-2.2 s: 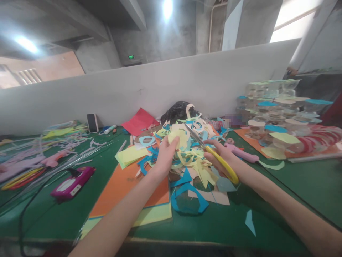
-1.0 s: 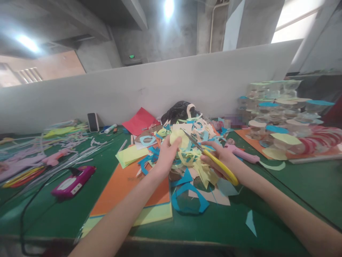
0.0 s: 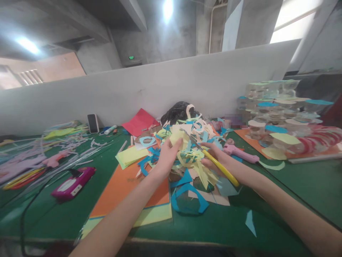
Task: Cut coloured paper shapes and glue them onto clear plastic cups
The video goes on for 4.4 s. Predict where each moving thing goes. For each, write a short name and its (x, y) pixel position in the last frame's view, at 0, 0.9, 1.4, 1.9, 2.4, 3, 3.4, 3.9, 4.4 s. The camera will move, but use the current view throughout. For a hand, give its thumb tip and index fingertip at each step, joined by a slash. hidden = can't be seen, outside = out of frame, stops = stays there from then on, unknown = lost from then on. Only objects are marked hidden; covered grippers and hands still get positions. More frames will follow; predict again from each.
scissors with yellow and red handles: (206, 153) (209, 147) (209, 147) (212, 144) (211, 143) (213, 142) (214, 154) (201, 173) (204, 183)
pale yellow paper circle: (179, 139) (181, 142) (190, 148) (196, 152) (200, 155) (200, 154) (185, 141) (180, 142) (193, 154)
left hand: (182, 138)/(181, 136) (183, 142)/(178, 135) (187, 151)/(194, 142) (187, 154)/(197, 146) (193, 158)/(202, 153) (189, 156)/(202, 151) (185, 141)/(178, 135) (179, 141)/(175, 141) (191, 154)/(188, 158)
right hand: (199, 160)/(200, 146) (200, 152)/(204, 142) (201, 155)/(203, 142) (208, 138)/(204, 151) (212, 135)/(210, 156) (214, 131)/(206, 148) (205, 149)/(211, 139) (205, 152)/(199, 149) (198, 151)/(203, 159)

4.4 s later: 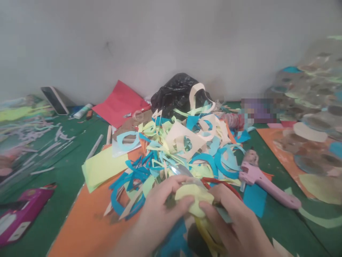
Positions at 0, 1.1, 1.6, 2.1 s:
pale yellow paper circle: (193, 198) (199, 201) (198, 200) (199, 207)
left hand: (189, 196)/(184, 201) (198, 200)/(194, 203) (196, 199)/(197, 189) unknown
right hand: (203, 201)/(209, 213) (209, 201)/(221, 221) (206, 197)/(212, 214) (209, 199)/(219, 213)

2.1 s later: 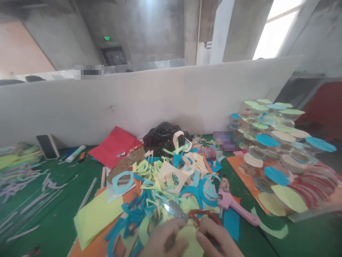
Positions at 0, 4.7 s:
pale yellow paper circle: (190, 241) (179, 255)
right hand: (196, 231)/(206, 245) (247, 241)/(235, 236)

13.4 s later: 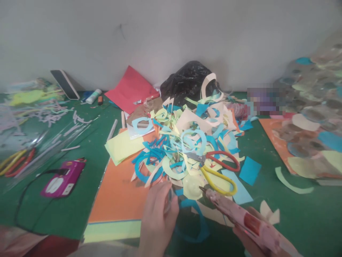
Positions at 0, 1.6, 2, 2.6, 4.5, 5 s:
pale yellow paper circle: (193, 186) (193, 186) (193, 186) (193, 186) (193, 186) (197, 195)
pink hot glue gun: hidden hidden hidden (266, 185) hidden (276, 186)
clear plastic cup: (169, 198) (168, 200) (166, 200) (175, 196) (193, 195) (197, 200)
left hand: (171, 197)/(171, 186) (171, 197)/(171, 187) (168, 201)/(167, 187) (180, 195)/(169, 183) (197, 198)/(184, 180) (203, 215)/(187, 185)

